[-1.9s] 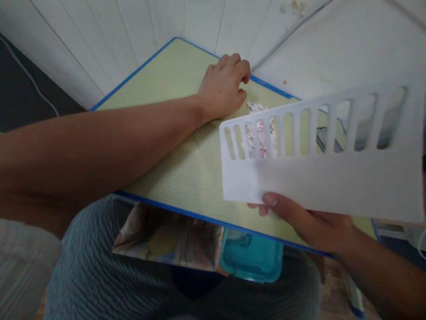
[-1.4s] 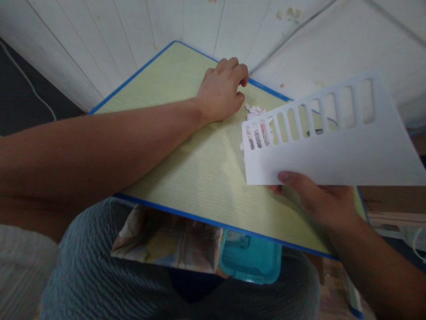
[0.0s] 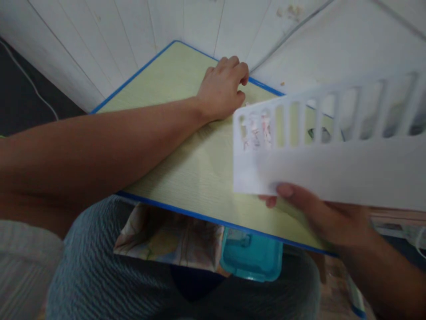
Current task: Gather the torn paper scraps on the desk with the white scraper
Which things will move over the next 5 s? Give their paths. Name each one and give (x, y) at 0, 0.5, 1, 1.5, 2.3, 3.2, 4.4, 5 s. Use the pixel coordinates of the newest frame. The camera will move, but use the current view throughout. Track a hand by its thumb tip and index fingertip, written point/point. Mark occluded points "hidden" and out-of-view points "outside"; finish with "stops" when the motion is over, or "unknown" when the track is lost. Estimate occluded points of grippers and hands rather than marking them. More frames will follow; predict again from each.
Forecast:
white slotted plastic scraper: (323, 149) (346, 164) (333, 161) (335, 163) (332, 167) (337, 176) (343, 187) (343, 190)
left hand: (234, 94)/(244, 86) (227, 99)/(238, 84) (186, 107)/(187, 98) (184, 103)/(183, 97) stops
right hand: (267, 184)/(272, 199) (299, 170)/(292, 176) (300, 168)/(299, 165) (301, 166)/(299, 165) (297, 171)/(295, 177) (302, 176)/(293, 184) (312, 190)/(311, 193) (316, 197)/(319, 198)

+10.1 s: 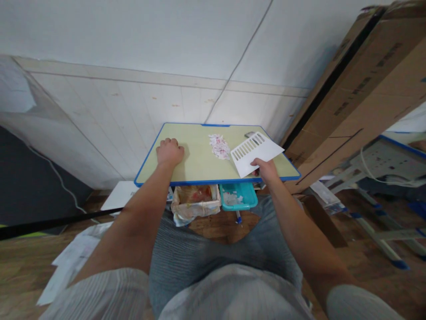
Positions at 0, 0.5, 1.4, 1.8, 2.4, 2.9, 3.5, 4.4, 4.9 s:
white slotted plastic scraper: (255, 153) (257, 150) (234, 157) (238, 155) (221, 123) (224, 126) (231, 133) (244, 131) (244, 131)
left hand: (179, 147)/(178, 145) (180, 147)/(179, 145) (180, 147)/(179, 145) (178, 148)/(177, 147) (179, 134)/(178, 132) (188, 135)/(188, 133) (184, 133)/(182, 132) (192, 134)/(192, 133) (190, 134)/(191, 132)
right hand: (252, 162)/(254, 159) (247, 159)/(247, 164) (224, 168)/(227, 173) (228, 165)/(230, 171) (217, 132)/(218, 133) (220, 132)/(221, 134) (221, 140)/(220, 148) (233, 149)/(238, 155) (233, 148)/(240, 152)

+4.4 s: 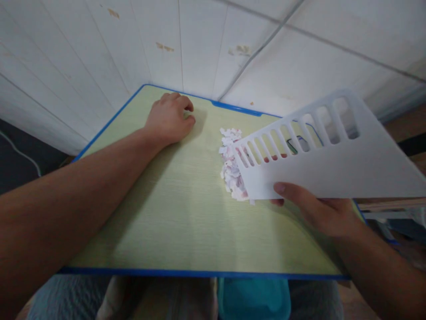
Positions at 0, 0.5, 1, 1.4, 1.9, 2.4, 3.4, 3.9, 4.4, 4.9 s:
white slotted plastic scraper: (316, 156) (312, 151) (318, 150) (303, 161) (270, 192) (270, 189) (319, 149) (311, 153) (273, 194) (267, 197)
small white paper scrap: (252, 202) (252, 202) (252, 202) (253, 224) (253, 264) (259, 269) hidden hidden hidden hidden
small white paper scrap: hidden hidden hidden hidden hidden hidden (253, 209) (252, 211) (258, 267) (265, 277)
right hand: (271, 185)/(277, 200) (270, 180)/(284, 195) (266, 184)/(280, 198) (260, 201)/(267, 205) (259, 246)/(275, 241) (258, 243)/(274, 234) (279, 185)/(287, 195) (263, 191)/(279, 199) (262, 239)/(276, 248) (259, 246)/(272, 255)

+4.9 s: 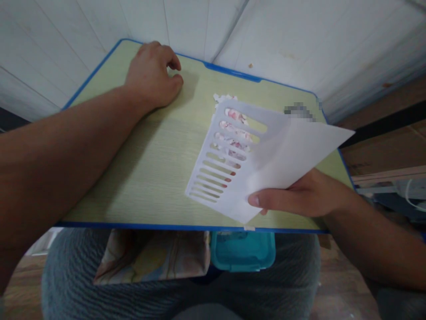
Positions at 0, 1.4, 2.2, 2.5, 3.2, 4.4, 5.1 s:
white slotted plastic scraper: (256, 160) (300, 109) (271, 144) (261, 146) (275, 144) (245, 177) (301, 89)
small peach paper scrap: hidden (236, 169) (236, 210) (230, 212) (222, 211) hidden hidden
left hand: (187, 77)/(187, 74) (179, 80)/(184, 73) (176, 79)/(182, 72) (177, 79)/(181, 70) (177, 77)/(181, 70) (198, 76)/(189, 66) (246, 97)/(232, 91)
right hand: (246, 204)/(258, 211) (251, 152)/(268, 165) (246, 191)/(263, 199) (236, 187)/(255, 197) (237, 185)/(250, 203) (204, 205)/(222, 224) (253, 118)/(257, 141)

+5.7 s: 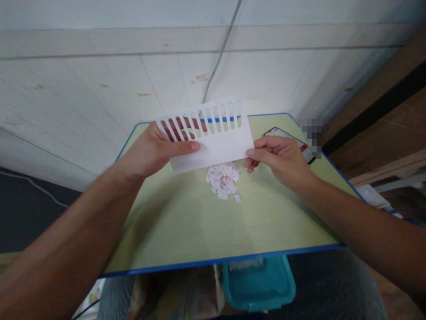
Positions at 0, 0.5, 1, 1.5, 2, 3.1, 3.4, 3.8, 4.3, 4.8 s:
white slotted plastic scraper: (206, 138) (205, 166) (196, 190) (197, 184) (199, 183) (209, 199) (189, 205) (155, 224) (138, 258) hidden
left hand: (206, 146)/(204, 132) (202, 176)/(205, 164) (191, 197)/(191, 186) (193, 191)/(194, 180) (195, 191)/(195, 182) (206, 205)/(203, 204) (182, 210)/(184, 209) (147, 229)/(145, 228) (133, 274)/(139, 261) unknown
right hand: (240, 154)/(247, 157) (244, 134)/(245, 151) (234, 147)/(239, 154) (233, 148)/(240, 154) (231, 150)/(240, 153) (231, 150)/(242, 154) (232, 149)/(242, 155) (235, 150)/(244, 156) stops

